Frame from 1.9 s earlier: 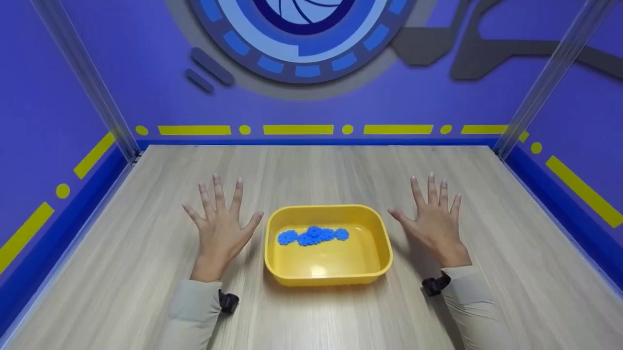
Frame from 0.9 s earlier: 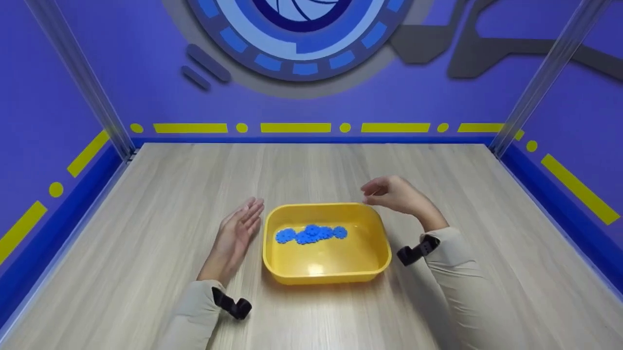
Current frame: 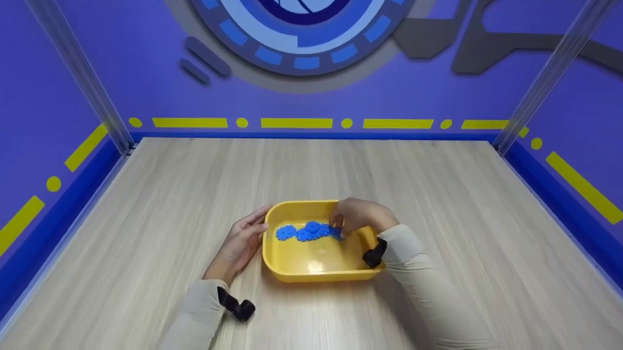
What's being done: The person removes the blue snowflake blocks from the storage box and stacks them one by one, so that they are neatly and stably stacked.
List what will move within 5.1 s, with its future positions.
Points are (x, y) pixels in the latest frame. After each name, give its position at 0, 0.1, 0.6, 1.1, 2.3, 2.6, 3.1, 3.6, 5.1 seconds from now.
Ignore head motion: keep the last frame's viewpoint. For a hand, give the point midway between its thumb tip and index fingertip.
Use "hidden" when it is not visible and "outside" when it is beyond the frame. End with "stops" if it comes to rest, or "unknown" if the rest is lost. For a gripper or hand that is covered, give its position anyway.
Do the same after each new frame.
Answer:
blue snowflake block: (336, 232) (335, 233) (334, 238) (337, 240) (354, 217) (367, 210) (389, 209) (399, 220) (403, 225)
right hand: (341, 235) (340, 237) (340, 243) (341, 240) (359, 217) (373, 211) (397, 210) (408, 220) (404, 210)

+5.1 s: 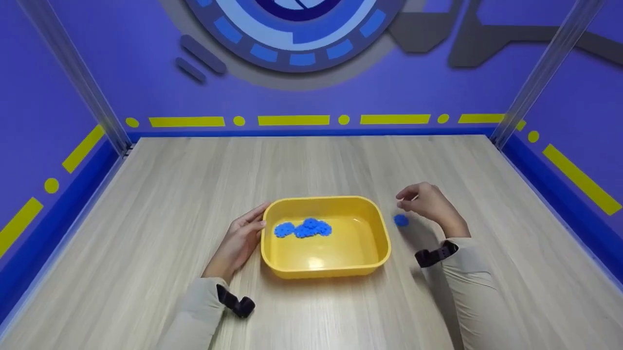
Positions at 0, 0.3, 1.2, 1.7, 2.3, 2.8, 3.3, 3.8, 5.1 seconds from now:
right hand: (402, 205) (392, 198) (336, 205) (319, 219) (312, 227) (309, 229) (308, 235) (309, 236) (319, 226)

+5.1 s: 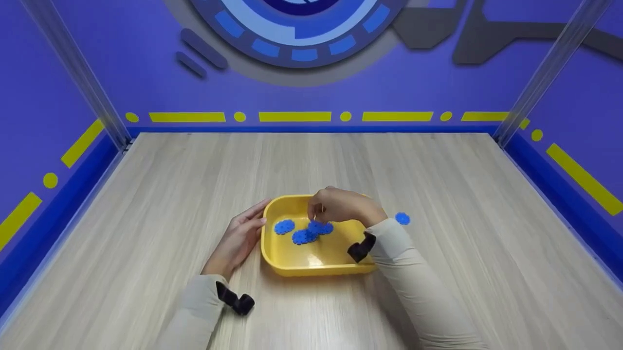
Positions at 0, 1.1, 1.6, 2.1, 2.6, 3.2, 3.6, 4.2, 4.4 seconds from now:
blue snowflake block: (314, 227) (351, 202) (377, 196) (393, 206) (401, 213) (403, 216) stops
right hand: (320, 223) (357, 201) (383, 196) (401, 204) (410, 212) (412, 216) (412, 216) (408, 209) (403, 202)

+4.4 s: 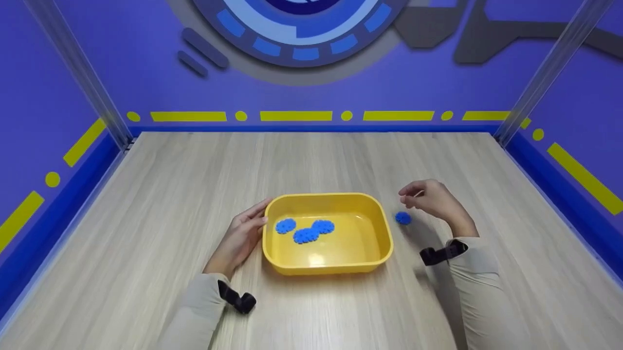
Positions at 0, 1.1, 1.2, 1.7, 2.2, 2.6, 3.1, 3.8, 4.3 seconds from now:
blue snowflake block: (319, 226) (319, 226) (319, 226) (319, 226) (317, 227) (317, 229) (322, 228) (335, 213) (354, 204)
right hand: (404, 202) (350, 207) (345, 210) (323, 223) (322, 231) (324, 233) (326, 227) (337, 212) (357, 204)

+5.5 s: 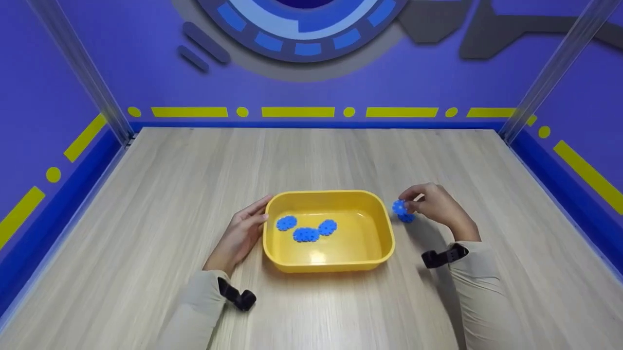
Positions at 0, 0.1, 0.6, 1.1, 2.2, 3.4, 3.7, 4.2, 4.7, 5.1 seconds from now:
right hand: (407, 207) (408, 208) (412, 212) (413, 214) (408, 201) (347, 211) (335, 221) (328, 230) stops

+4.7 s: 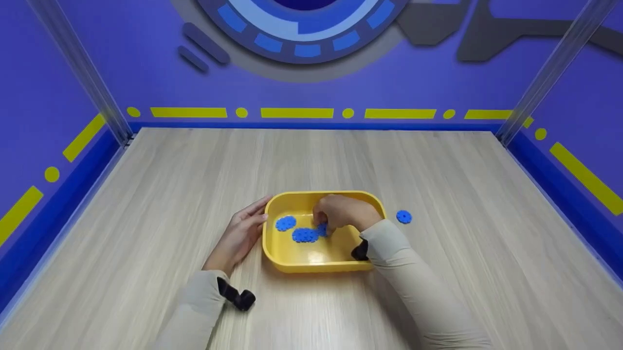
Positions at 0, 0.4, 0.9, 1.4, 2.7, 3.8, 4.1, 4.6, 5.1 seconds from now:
blue snowflake block: (322, 229) (325, 231) (327, 230) (330, 226) (370, 201) (403, 210) (403, 213) stops
right hand: (327, 234) (329, 233) (331, 231) (332, 226) (375, 201) (411, 210) stops

